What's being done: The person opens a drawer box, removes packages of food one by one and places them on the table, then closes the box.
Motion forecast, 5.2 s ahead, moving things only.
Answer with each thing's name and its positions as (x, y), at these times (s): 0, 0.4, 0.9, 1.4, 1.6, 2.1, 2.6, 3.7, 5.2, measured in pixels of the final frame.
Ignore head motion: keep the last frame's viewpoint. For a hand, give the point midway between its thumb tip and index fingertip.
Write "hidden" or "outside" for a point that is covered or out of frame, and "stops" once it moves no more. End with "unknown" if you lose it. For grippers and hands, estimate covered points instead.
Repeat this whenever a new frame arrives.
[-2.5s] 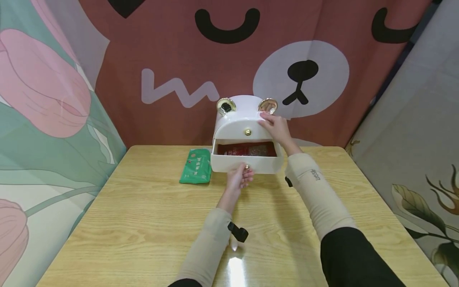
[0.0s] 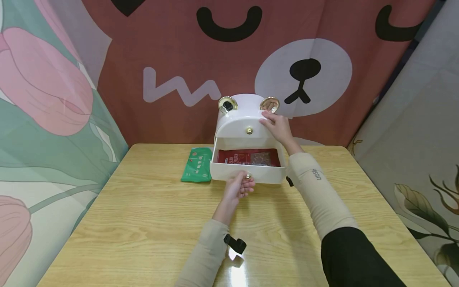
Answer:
left hand: (253, 176) (252, 177) (252, 177) (253, 178) (253, 178) (251, 178) (243, 179) (245, 160) (254, 158)

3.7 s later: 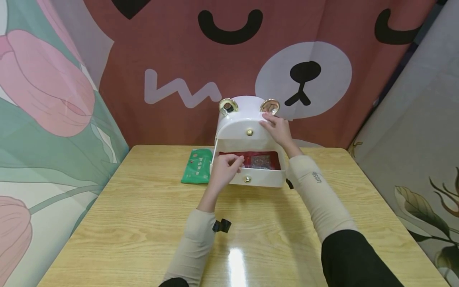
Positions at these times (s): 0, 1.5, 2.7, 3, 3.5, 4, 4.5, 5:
left hand: (245, 161) (255, 159) (257, 163) (254, 161) stops

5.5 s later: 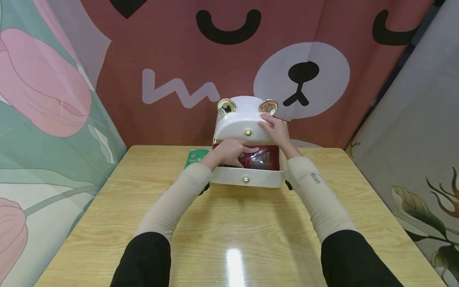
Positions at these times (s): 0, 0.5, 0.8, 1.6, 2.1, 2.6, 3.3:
dark red food pouch: (247, 158) (247, 158) (247, 158) (246, 154) (245, 153) (243, 148) (240, 137)
left hand: (254, 161) (253, 161) (253, 161) (254, 155) (254, 153) (251, 145) (246, 132)

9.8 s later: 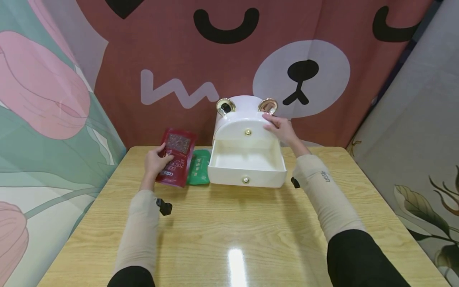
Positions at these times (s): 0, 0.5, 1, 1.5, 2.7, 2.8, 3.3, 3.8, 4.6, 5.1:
dark red food pouch: (176, 158) (170, 159) (165, 162) (164, 165) (163, 168) (163, 169) (163, 169) (164, 168) stops
left hand: (170, 149) (164, 150) (160, 154) (160, 156) (159, 164) (159, 165) (159, 168) stops

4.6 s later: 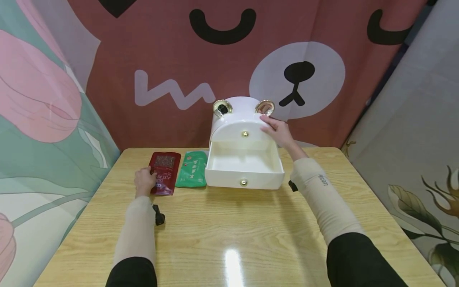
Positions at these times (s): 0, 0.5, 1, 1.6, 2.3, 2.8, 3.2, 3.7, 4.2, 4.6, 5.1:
left hand: (153, 169) (153, 171) (151, 169) (153, 163) (166, 159) (175, 159) (180, 164) (191, 169) (200, 174) (209, 177) (220, 179)

